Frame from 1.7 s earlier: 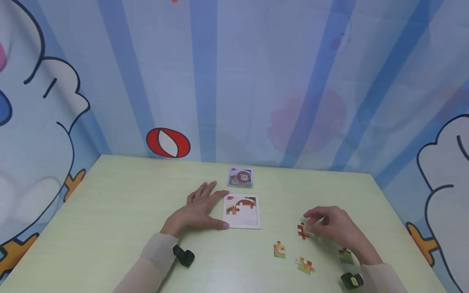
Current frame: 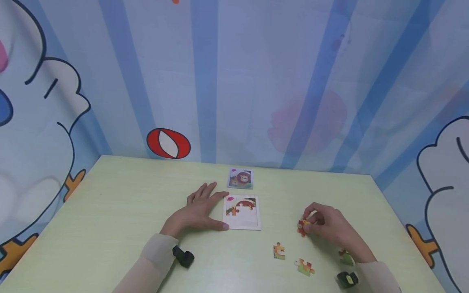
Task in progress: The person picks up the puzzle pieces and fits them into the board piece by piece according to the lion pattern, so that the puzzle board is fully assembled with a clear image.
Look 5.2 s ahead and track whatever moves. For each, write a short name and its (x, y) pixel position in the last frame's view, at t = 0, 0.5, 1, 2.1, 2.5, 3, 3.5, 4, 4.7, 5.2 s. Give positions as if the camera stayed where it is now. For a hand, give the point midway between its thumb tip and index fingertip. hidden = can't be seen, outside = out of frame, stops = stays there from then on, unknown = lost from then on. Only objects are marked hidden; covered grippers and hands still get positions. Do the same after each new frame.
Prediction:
red-brown lion mane puzzle piece: (303, 227) (296, 222) (292, 217) (276, 212) (270, 211) (264, 211) (259, 211) (254, 211) (249, 210) (245, 210)
right hand: (297, 217) (290, 211) (286, 207) (273, 202) (267, 202) (261, 201) (256, 202) (251, 201) (246, 200) (243, 201)

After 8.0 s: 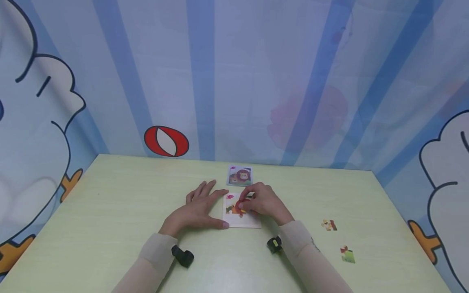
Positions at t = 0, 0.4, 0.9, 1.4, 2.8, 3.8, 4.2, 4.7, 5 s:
right hand: (238, 200) (238, 200) (239, 198) (247, 193) (287, 193) (308, 203) (313, 207) (323, 215) (324, 217)

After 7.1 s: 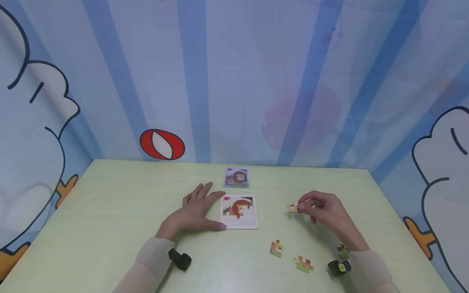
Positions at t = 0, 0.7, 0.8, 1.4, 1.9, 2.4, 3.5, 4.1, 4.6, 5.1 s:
lion face puzzle piece: (295, 208) (275, 205) (273, 205) (260, 207) (251, 209) stops
right hand: (293, 200) (276, 198) (273, 198) (261, 199) (253, 200) (249, 201) (248, 202) (248, 202) (254, 199) (265, 205)

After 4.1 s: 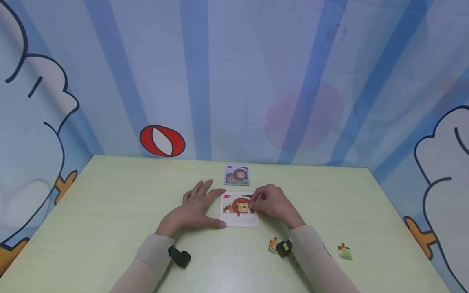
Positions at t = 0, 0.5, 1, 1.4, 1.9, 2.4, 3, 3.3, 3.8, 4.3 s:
orange and green corner puzzle piece: (274, 246) (274, 246) (274, 246) (274, 246) (274, 246) (274, 245) (278, 242) (277, 238) (273, 220) (267, 209)
right hand: (248, 200) (254, 197) (266, 203) (275, 215) (276, 232) (271, 237) (273, 234) (274, 228) (271, 211) (265, 201)

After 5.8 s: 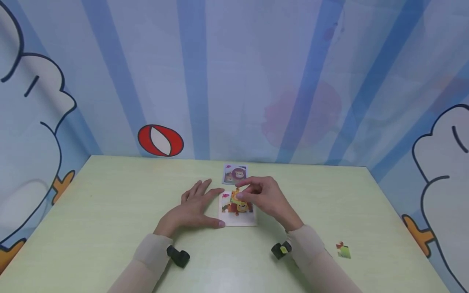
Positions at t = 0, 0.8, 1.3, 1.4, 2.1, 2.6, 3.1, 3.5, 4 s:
orange and green corner puzzle piece: (237, 197) (230, 207) (228, 213) (227, 213) stops
right hand: (235, 188) (229, 199) (228, 204) (228, 205) (226, 207) stops

